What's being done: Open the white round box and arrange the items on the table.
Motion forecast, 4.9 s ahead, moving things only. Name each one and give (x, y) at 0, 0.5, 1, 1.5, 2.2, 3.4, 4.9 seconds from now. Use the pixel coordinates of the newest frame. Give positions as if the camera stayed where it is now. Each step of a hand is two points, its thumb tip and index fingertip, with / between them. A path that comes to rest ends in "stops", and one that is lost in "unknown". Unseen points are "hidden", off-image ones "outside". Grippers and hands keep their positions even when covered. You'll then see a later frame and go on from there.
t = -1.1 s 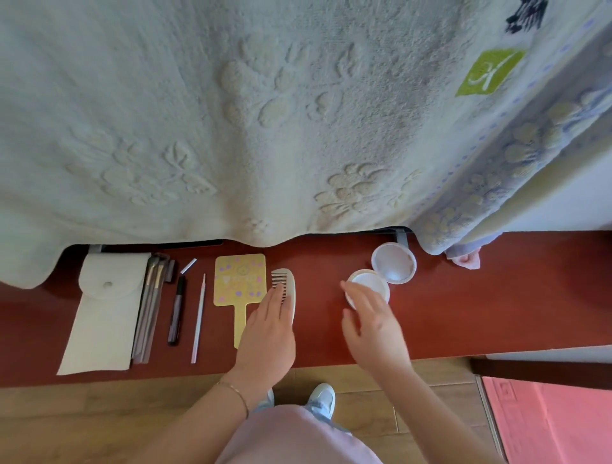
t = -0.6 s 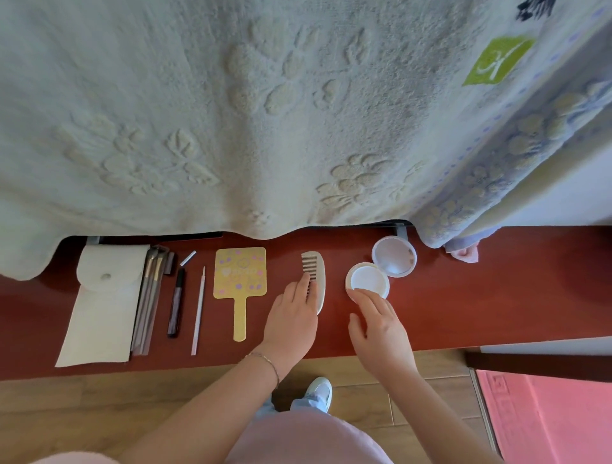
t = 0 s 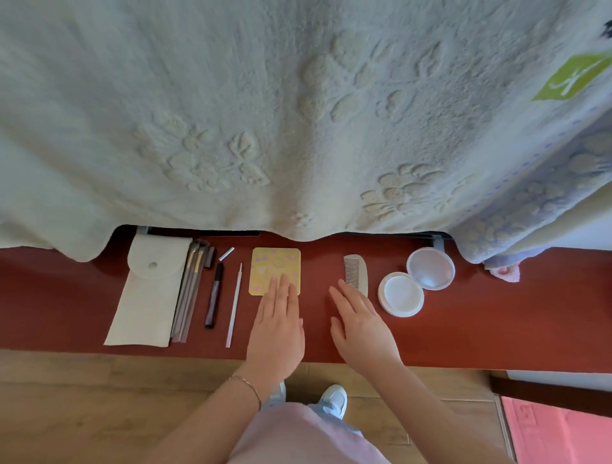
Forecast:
white comb: (357, 278) (363, 290) stops
yellow hand mirror: (274, 274) (308, 278) (317, 277) stops
thin white makeup pen: (234, 306) (234, 306) (234, 306) (232, 299) (242, 307) (172, 320) (172, 320)
small silver cap: (227, 254) (227, 254) (227, 254) (225, 254) (276, 257) hidden (275, 254)
dark eyeliner pen: (214, 296) (214, 296) (214, 296) (214, 296) (214, 296) (232, 299) (248, 322)
dark pen cap: (209, 256) (209, 256) (209, 256) (209, 256) (209, 256) (209, 258) (251, 254)
makeup brushes in clear sleeve: (192, 294) (192, 294) (192, 294) (192, 294) (192, 294) (192, 294) (203, 287)
left hand: (300, 326)/(290, 289) (308, 341)/(312, 301) (318, 325)/(311, 295) (244, 370)/(244, 325) (258, 374)/(268, 330) (241, 343)/(238, 310) (215, 326)/(201, 306)
right hand: (333, 313)/(331, 282) (337, 327)/(343, 293) (333, 320)/(337, 286) (242, 252)/(228, 243) (290, 264)/(276, 262) (231, 255)/(213, 257) (204, 279)/(184, 268)

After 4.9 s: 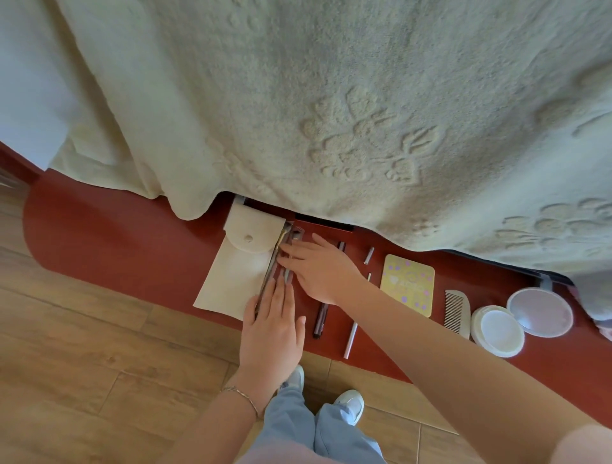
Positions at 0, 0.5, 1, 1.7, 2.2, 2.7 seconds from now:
makeup brushes in clear sleeve: (289, 271) (309, 285) (301, 307) stops
makeup brushes in clear sleeve: (273, 267) (273, 267) (276, 268) (289, 276) (279, 304) (279, 304)
left hand: (301, 315)/(284, 290) (308, 315)/(294, 293) (293, 317)/(272, 297) (298, 326)/(280, 300) (252, 336)/(251, 288) (247, 340)/(254, 287)
right hand: (294, 264)/(274, 248) (306, 267)/(293, 248) (289, 270)/(277, 258) (297, 277)/(285, 261) (266, 272)/(248, 251) (267, 275)/(251, 252)

